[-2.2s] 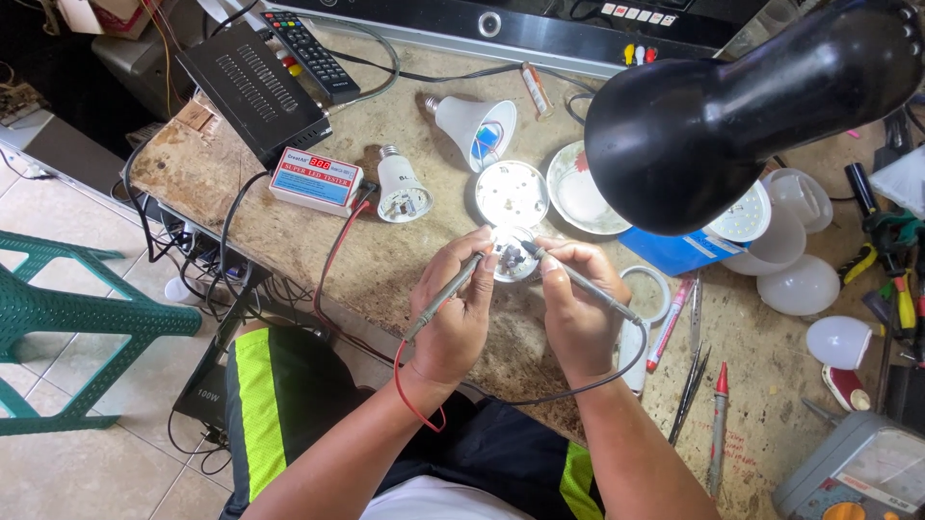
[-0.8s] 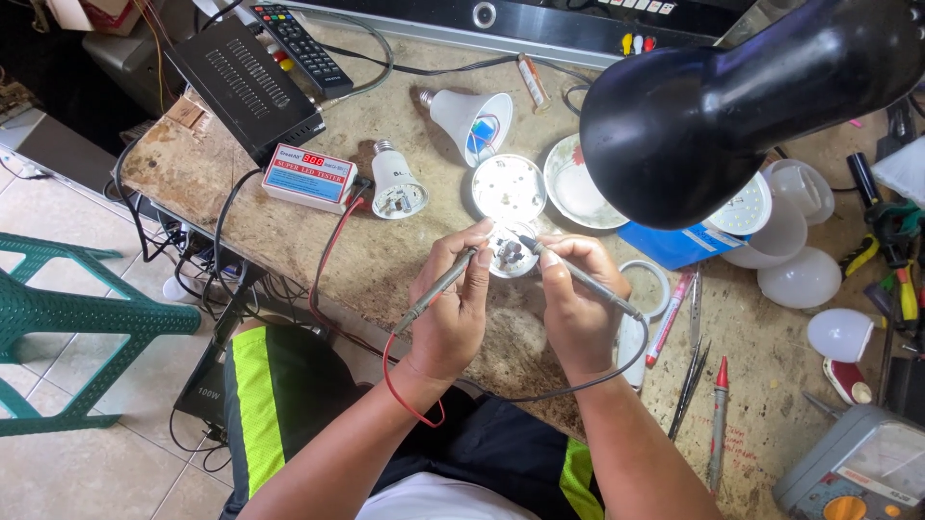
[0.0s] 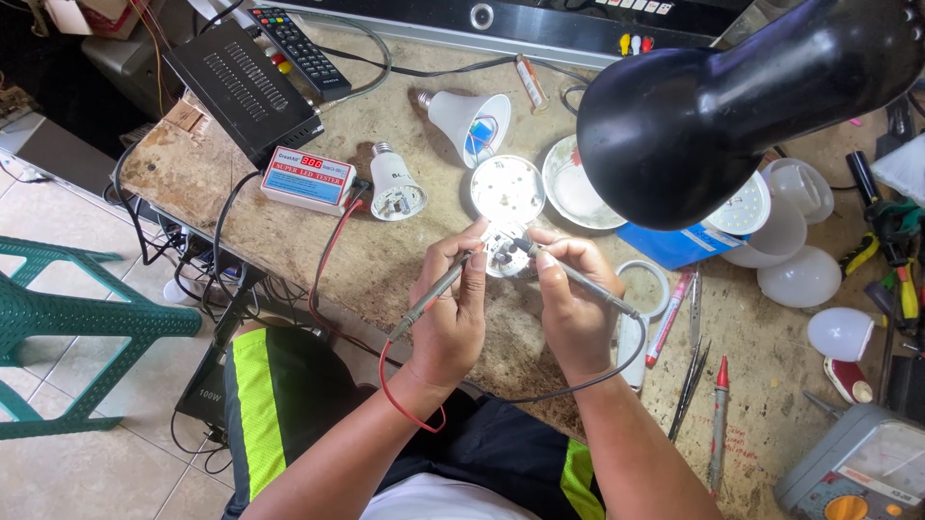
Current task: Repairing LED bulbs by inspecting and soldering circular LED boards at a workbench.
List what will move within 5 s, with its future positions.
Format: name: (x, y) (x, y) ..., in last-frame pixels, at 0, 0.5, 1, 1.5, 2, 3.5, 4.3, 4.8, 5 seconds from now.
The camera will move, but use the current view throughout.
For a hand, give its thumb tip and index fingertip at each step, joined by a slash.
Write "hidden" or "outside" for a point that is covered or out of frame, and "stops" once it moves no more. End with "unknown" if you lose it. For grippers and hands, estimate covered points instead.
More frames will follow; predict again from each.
grey test probe with red lead: (431, 293) (431, 292) (430, 292) (426, 294) (427, 292) (420, 290) (408, 281) stops
left hand: (477, 254)/(480, 241) (480, 254)/(481, 243) (480, 254)/(481, 241) (472, 253)/(473, 246) (473, 252)/(476, 246) (471, 252)/(475, 243) (462, 244)/(471, 238) stops

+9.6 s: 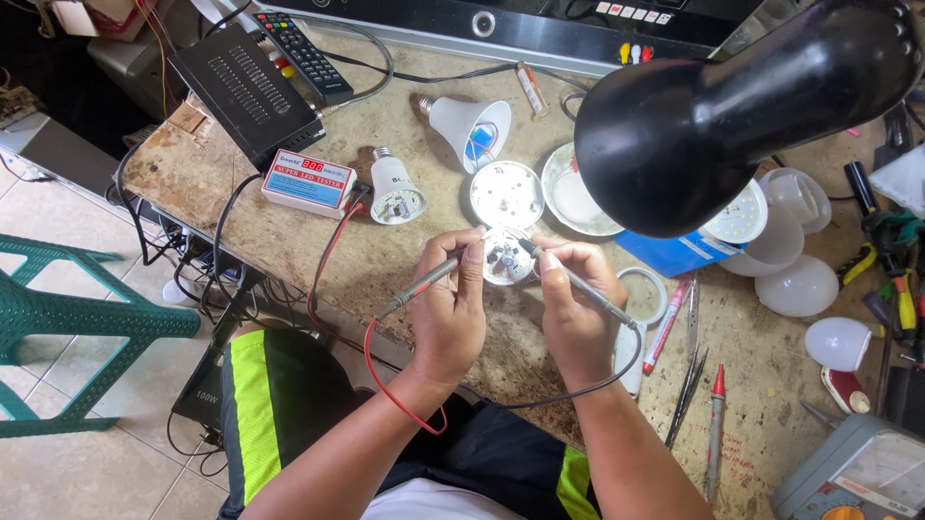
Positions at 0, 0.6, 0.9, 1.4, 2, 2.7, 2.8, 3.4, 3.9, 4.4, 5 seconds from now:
white LED bulb with exposed circular board: (506, 257) (510, 251) (516, 250) stops
grey test probe with red lead: (419, 286) (421, 282) (425, 278) (435, 265) stops
grey test probe with black lead: (581, 285) (585, 282) (590, 283) (593, 273) (596, 277) stops
left hand: (475, 248)/(478, 238) (477, 245)/(483, 239) (484, 239)/(489, 236) (494, 231)/(493, 228) stops
right hand: (550, 254)/(547, 259) (551, 252)/(548, 257) (558, 251)/(554, 257) (558, 244)/(552, 249) (560, 245)/(555, 248) (568, 242)/(560, 246) (568, 241)/(561, 246) (564, 242)/(556, 249) stops

